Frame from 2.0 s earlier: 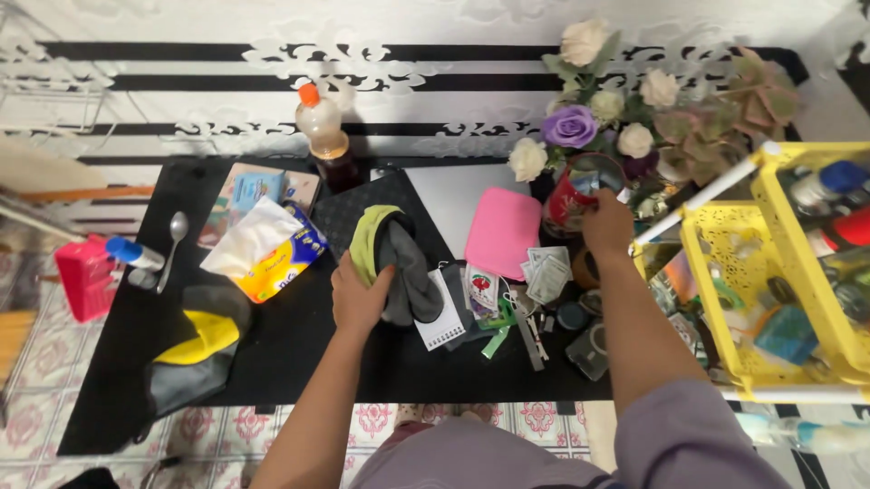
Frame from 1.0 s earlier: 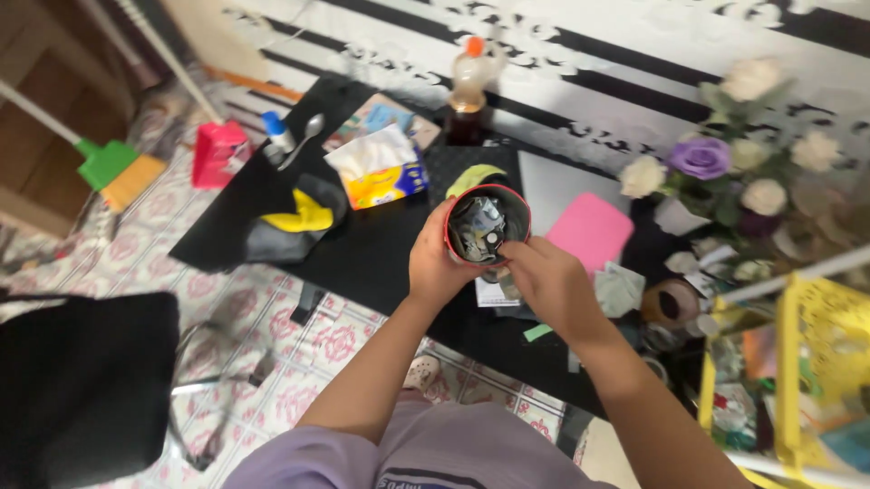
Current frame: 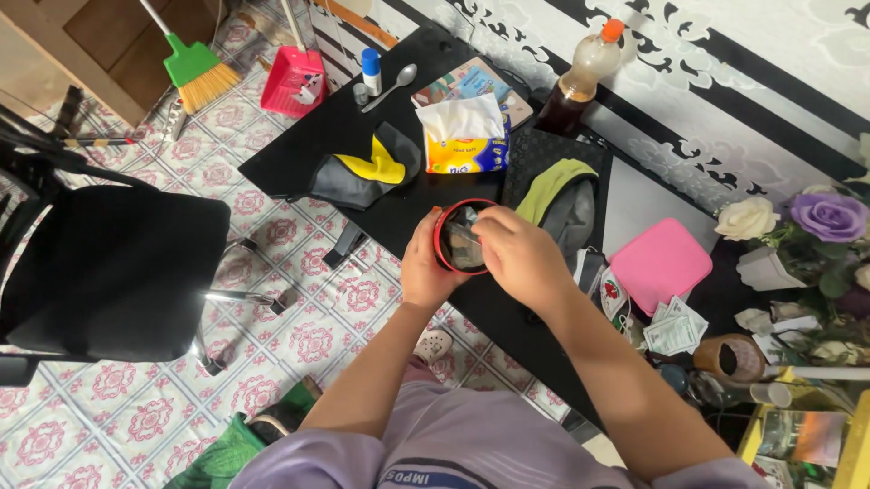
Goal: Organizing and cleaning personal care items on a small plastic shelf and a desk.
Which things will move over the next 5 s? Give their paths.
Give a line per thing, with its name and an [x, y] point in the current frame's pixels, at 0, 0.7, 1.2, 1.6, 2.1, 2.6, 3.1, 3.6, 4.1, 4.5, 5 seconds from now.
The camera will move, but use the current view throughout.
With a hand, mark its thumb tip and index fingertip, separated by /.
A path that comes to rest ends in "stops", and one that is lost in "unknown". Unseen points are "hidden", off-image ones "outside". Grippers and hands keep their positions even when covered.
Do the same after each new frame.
red tin can: [466, 238] [437, 210] [446, 198] [437, 199] stops
silver coin: hidden hidden hidden hidden hidden hidden hidden outside [640, 255] [464, 158] [445, 183]
left hand: [476, 267]/[441, 213] [479, 241]/[443, 185] [483, 235]/[446, 182] [469, 238]/[436, 212] [672, 374]/[704, 354] outside outside outside [601, 149]/[613, 138] [456, 156]/[466, 151] [438, 173]/[444, 171]
right hand: [480, 246]/[478, 228] [599, 288]/[600, 275] outside outside outside outside outside outside [779, 248]/[760, 213] [572, 223]/[552, 213] [537, 211]/[524, 200]

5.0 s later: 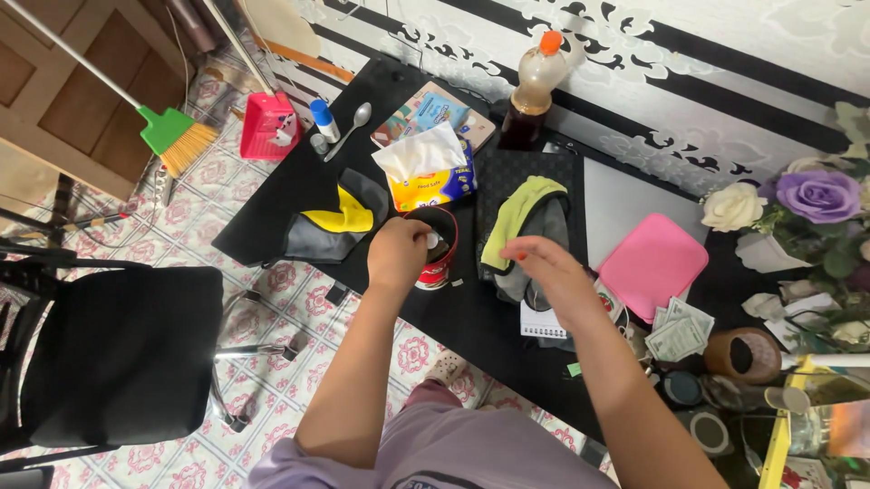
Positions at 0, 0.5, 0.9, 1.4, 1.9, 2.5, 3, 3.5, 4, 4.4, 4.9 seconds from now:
silver coin: hidden hidden hidden hidden hidden outside outside [600, 244] hidden hidden hidden
left hand: [422, 232]/[428, 228] [441, 232]/[439, 227] [689, 325]/[688, 316] [867, 410]/outside outside outside outside [587, 246]/[596, 241] [422, 236]/[419, 232] [570, 237]/[562, 236] outside
right hand: [525, 257]/[511, 247] [590, 271]/[579, 253] outside outside outside outside outside [605, 252]/[604, 242] [453, 244]/[448, 242] [686, 260]/[684, 251] outside

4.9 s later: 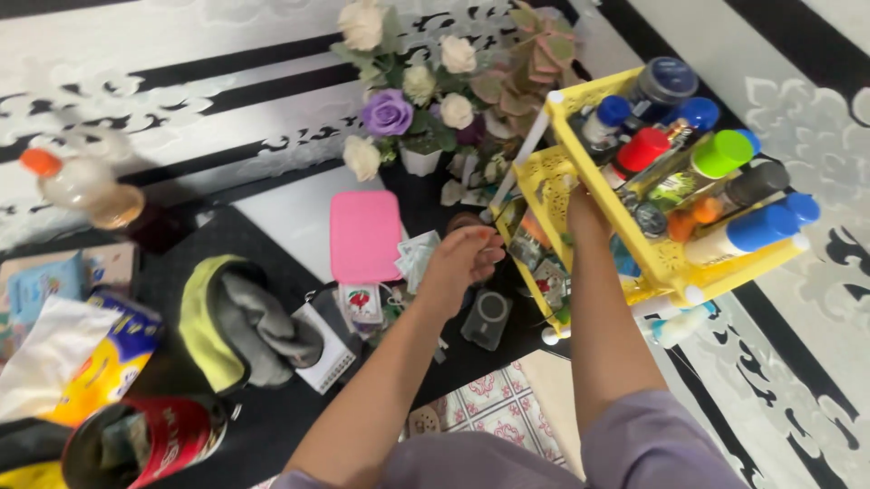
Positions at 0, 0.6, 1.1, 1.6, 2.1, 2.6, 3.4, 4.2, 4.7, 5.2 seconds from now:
silver coin: hidden hidden [536, 194] [310, 277] outside hidden hidden hidden hidden hidden
silver key: hidden hidden hidden hidden hidden hidden hidden [512, 196] [343, 289] [249, 395]
left hand: [479, 231]/[488, 228] [504, 220]/[514, 216] [498, 213]/[504, 203] [304, 299]/[301, 276] outside [80, 461]/[77, 464] [404, 303]/[402, 294] [383, 304]/[380, 295] [301, 336]/[299, 319] [234, 421]/[228, 404]
right hand: [582, 174]/[588, 173] [577, 175]/[582, 176] [547, 196]/[543, 184] [321, 274]/[313, 266] [204, 399]/[185, 398] [263, 359]/[246, 350] [515, 189]/[537, 194] [519, 193]/[520, 165] [348, 293]/[337, 268] [262, 392]/[251, 381]

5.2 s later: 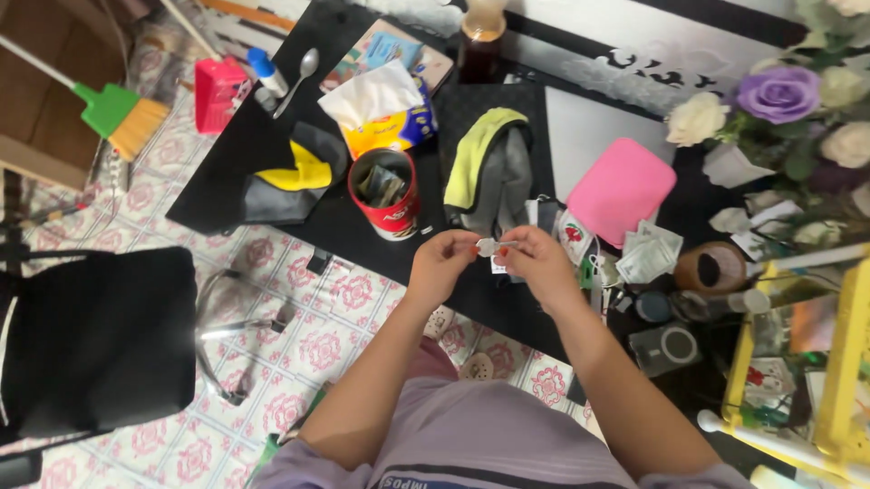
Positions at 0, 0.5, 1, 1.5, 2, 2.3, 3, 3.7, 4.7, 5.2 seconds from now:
silver key: [491, 247] [464, 270] [459, 264] [470, 264] [482, 264] stops
small green tube with white cap: hidden hidden hidden hidden hidden hidden hidden [595, 204] [310, 209] [346, 158]
left hand: [473, 253]/[477, 239] [452, 267]/[451, 261] [441, 273]/[447, 261] [480, 265]/[488, 255] [691, 356]/[706, 354] [690, 363]/[702, 363] [655, 311]/[668, 308] [589, 203]/[596, 181] [295, 199]/[302, 202] [316, 200]/[315, 197]
right hand: [505, 253]/[505, 240] [472, 277]/[477, 274] [469, 270]/[472, 271] [520, 268]/[522, 252] outside outside outside [617, 224]/[608, 198] [333, 214]/[330, 215] [359, 167]/[355, 170]

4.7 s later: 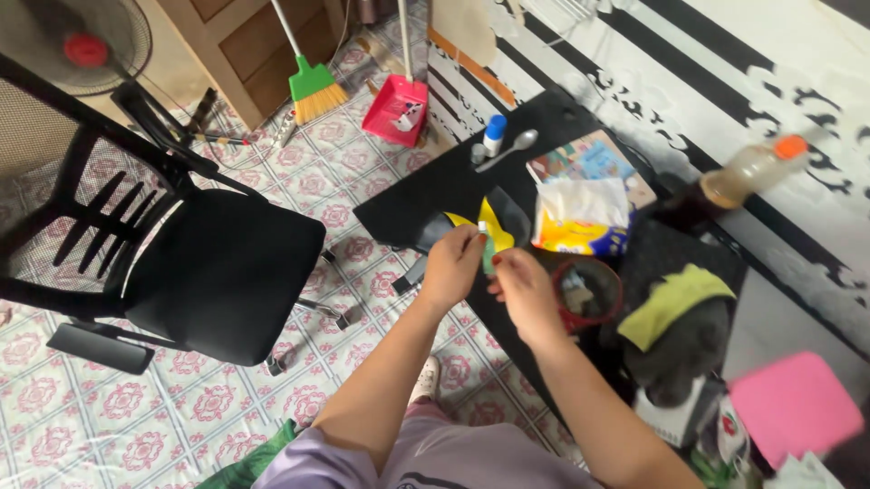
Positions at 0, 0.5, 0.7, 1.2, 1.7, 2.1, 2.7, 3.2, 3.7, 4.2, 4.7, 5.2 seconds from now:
grey and lime-green cloth: [676, 333] [676, 333] [676, 333] [676, 333] [676, 333] [676, 333] [676, 333] [676, 333] [676, 333] [650, 303] [745, 352] [675, 318]
small green tube with white cap: [487, 251] [506, 204] [502, 206] [474, 164] stops
silver nail clipper: hidden hidden hidden hidden hidden hidden hidden outside outside [775, 227] [750, 223] [687, 229]
left hand: [480, 238]/[481, 241] [467, 230]/[464, 225] [474, 225]/[474, 220] [486, 191]/[484, 179] [760, 318]/[779, 302] outside outside outside outside [752, 217]/[769, 200] [725, 207]/[741, 197] [671, 220]/[683, 203]
right hand: [500, 263]/[494, 261] [510, 214]/[505, 215] [509, 219]/[505, 215] [502, 207]/[509, 191] outside outside outside outside outside [636, 330]/[690, 298] [809, 334]/[830, 339] [671, 337]/[692, 331]

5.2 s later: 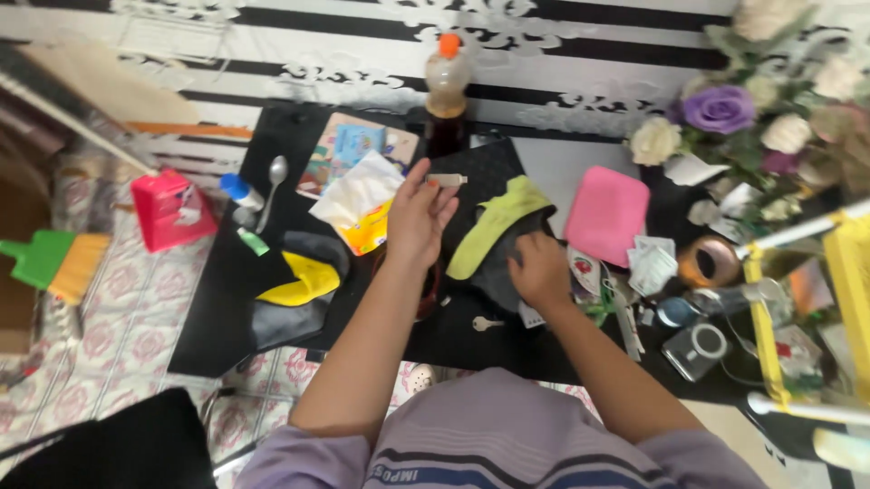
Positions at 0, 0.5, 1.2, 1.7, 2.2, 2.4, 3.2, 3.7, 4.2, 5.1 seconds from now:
silver nail clipper: [447, 181] [421, 192] [626, 223] [685, 231] [642, 198] [627, 198] [483, 210] [494, 196] [476, 210] [455, 201]
white spray bottle with blue nozzle: [843, 452] [843, 452] [843, 452] outside outside [717, 352] [564, 319] [692, 220] [707, 184] [709, 187]
left hand: [430, 183]/[429, 164] [414, 206]/[408, 203] [614, 239]/[620, 228] [674, 242]/[683, 232] [627, 215]/[635, 193] [614, 212]/[624, 192] [474, 215]/[495, 214] [490, 213]/[495, 202] [478, 225]/[478, 217] [456, 218]/[458, 204]
right hand: [508, 261]/[515, 246] [604, 260]/[613, 246] outside outside outside [727, 340]/[715, 279] [551, 299]/[537, 255] [708, 185]/[717, 171] [698, 167]/[741, 155] [516, 213]/[508, 194]

